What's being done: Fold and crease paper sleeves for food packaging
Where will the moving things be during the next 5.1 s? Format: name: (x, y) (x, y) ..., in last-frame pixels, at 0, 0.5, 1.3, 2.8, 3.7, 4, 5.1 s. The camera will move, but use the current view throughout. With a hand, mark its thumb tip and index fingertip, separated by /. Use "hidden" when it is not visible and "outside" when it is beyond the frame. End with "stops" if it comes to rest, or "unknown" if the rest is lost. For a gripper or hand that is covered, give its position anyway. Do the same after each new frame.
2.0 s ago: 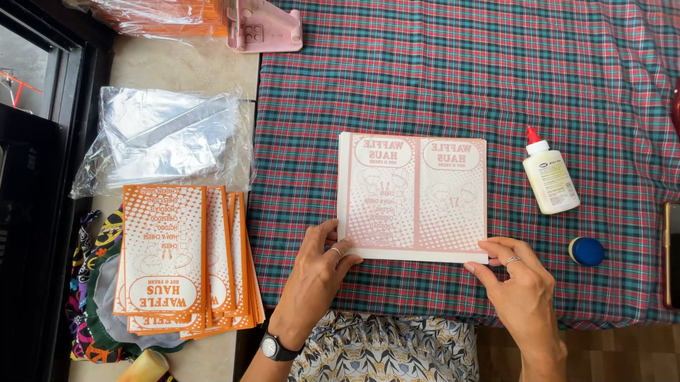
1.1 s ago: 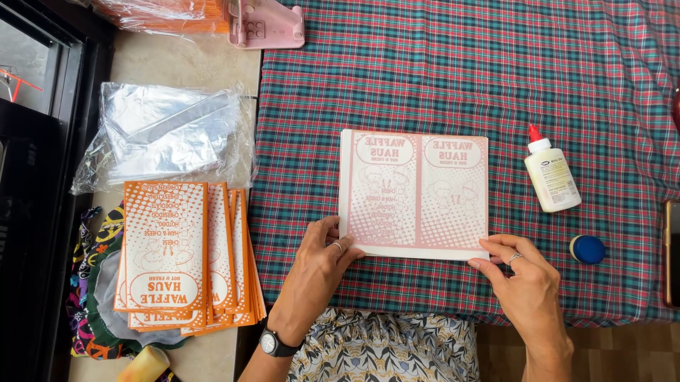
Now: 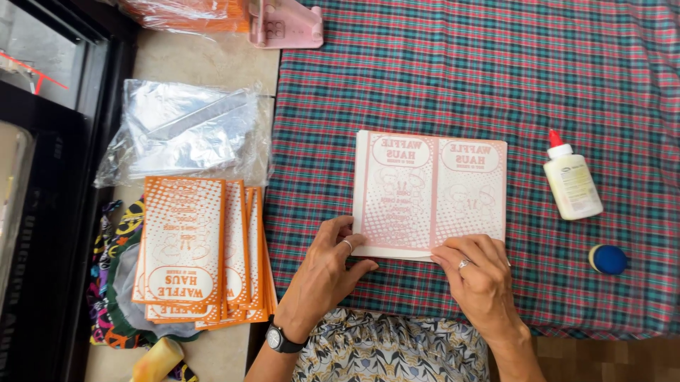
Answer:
left hand: (372, 265)/(361, 236) (361, 254)/(354, 245) (365, 235)/(359, 238) (359, 235)/(370, 236) (426, 302)/(415, 245) (428, 307)/(433, 243) (436, 309)/(443, 241)
right hand: (432, 256)/(434, 249) (431, 255)/(434, 250) (433, 247)/(438, 242) (433, 248)/(439, 246) (442, 250)/(455, 243) (461, 248)/(463, 244) (476, 250)/(480, 247)

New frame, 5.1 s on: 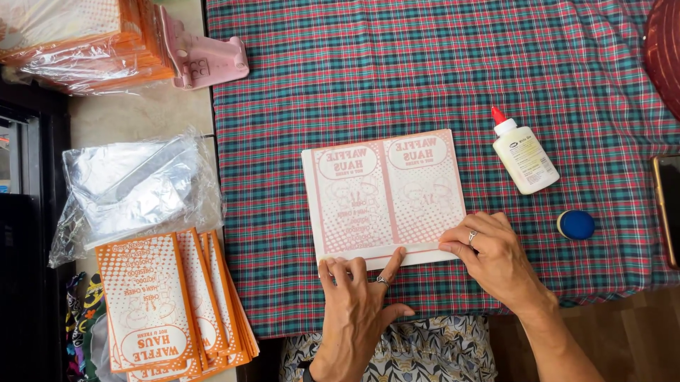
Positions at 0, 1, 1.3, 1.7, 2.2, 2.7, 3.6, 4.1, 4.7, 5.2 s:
orange and white printed paper sleeve: (387, 197) (387, 197) (385, 198) (389, 199) (385, 199) (383, 198) (370, 205) (375, 206) stops
small round blue-lidded jar: (576, 225) (576, 225) (576, 225) (580, 227) (530, 240) (475, 255) (373, 261) hidden hidden (275, 252)
left hand: (414, 313)/(403, 245) (414, 311)/(404, 246) (412, 311)/(403, 247) (410, 312)/(401, 247) (409, 310)/(399, 248) (411, 310)/(398, 246) (396, 331)/(352, 256) (375, 275)/(380, 262) (353, 274)/(355, 258) (317, 267)/(315, 270)
right hand: (440, 246)/(443, 243) (449, 246)/(455, 244) (452, 245)/(462, 235) (547, 222)/(573, 211) (437, 265)/(440, 255) (453, 256)/(462, 239) (362, 276)/(369, 242) (393, 270)/(386, 261) (395, 272)/(387, 263) (390, 273)/(385, 258)

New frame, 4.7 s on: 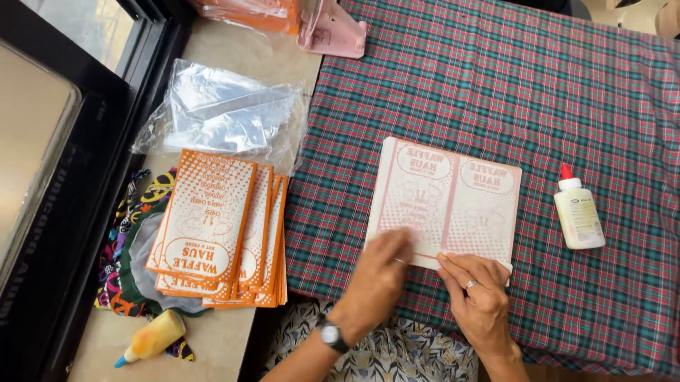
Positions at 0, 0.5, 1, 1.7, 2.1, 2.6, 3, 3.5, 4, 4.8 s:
orange and white printed paper sleeve: (448, 206) (446, 202) (448, 205) (430, 185) (438, 182) stops
left hand: (403, 256)/(412, 242) (371, 239)/(364, 243) (378, 234)/(369, 243) (418, 250)/(415, 245) (430, 246)/(434, 247) (463, 260)/(453, 252) (460, 247)/(452, 251) (457, 247)/(454, 243) (455, 249)/(454, 238) (396, 232)/(387, 232)
right hand: (440, 268)/(439, 256) (434, 268)/(435, 253) (401, 241)/(400, 244) (465, 246)/(461, 243) (475, 260)/(479, 254) (476, 257)/(474, 258) (483, 264)/(488, 251) (482, 253)/(485, 259) (489, 254)/(495, 245) (452, 278)/(450, 253)

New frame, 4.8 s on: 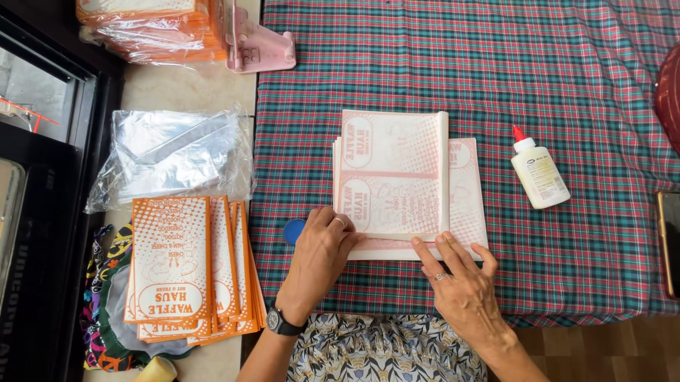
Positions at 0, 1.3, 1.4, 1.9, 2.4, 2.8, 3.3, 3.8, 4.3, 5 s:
small round blue-lidded jar: (295, 231) (295, 231) (295, 231) (290, 230) (381, 249) (345, 239) (410, 240) (408, 241) (395, 237) (491, 247)
left hand: (358, 233)/(349, 235) (331, 232)/(357, 224) (344, 241)/(362, 230) (306, 230)/(317, 219) (380, 255)/(394, 232) (356, 244)/(360, 232) (420, 248)/(423, 229) (415, 249)/(424, 234) (398, 253)/(416, 224) (404, 263)/(391, 239)
right hand: (427, 265)/(416, 242) (428, 264)/(416, 240) (427, 262)/(415, 238) (404, 269)/(398, 240) (408, 265)/(400, 243) (411, 263)/(396, 240) (456, 256)/(443, 228) (465, 259)/(445, 229) (438, 253)/(434, 225) (478, 253)/(493, 242)

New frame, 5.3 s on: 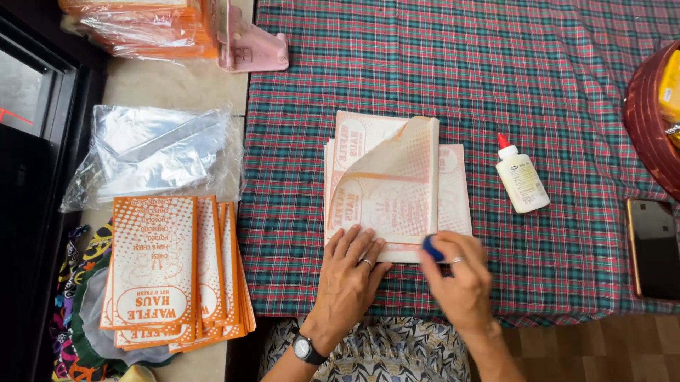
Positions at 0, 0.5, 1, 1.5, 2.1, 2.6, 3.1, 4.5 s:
orange and white printed paper sleeve: (387, 178) (361, 196) (368, 235) (366, 238) (371, 258) (369, 288) (364, 280) (381, 284)
small round blue-lidded jar: (433, 248) (491, 243) stops
left hand: (390, 261)/(380, 241) (417, 296)/(410, 265) (403, 324)/(412, 305) (406, 327)/(407, 318) (407, 315)/(415, 283) (396, 271)/(405, 254) (392, 258)/(390, 254) (408, 259)/(405, 261)
right hand: (416, 255)/(431, 243) (472, 243)/(488, 222) (443, 264)/(441, 253) (441, 261)/(436, 254) (420, 267)/(420, 251) (414, 292)/(403, 275) (417, 305)/(421, 290) (436, 300)/(447, 278)

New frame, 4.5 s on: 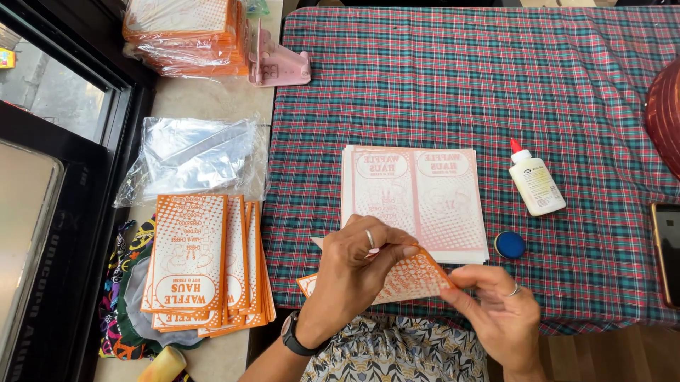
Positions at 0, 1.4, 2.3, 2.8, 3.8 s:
orange and white printed paper sleeve: (391, 276) (410, 201) stops
left hand: (414, 248)/(411, 250) (388, 250)/(386, 246) (390, 238)/(397, 228) (390, 238)/(397, 226) (381, 240)/(408, 229)
right hand: (445, 296)/(456, 274) (437, 256)/(428, 245) (450, 242)/(456, 232) (441, 247)/(438, 236) (424, 155)/(429, 143)

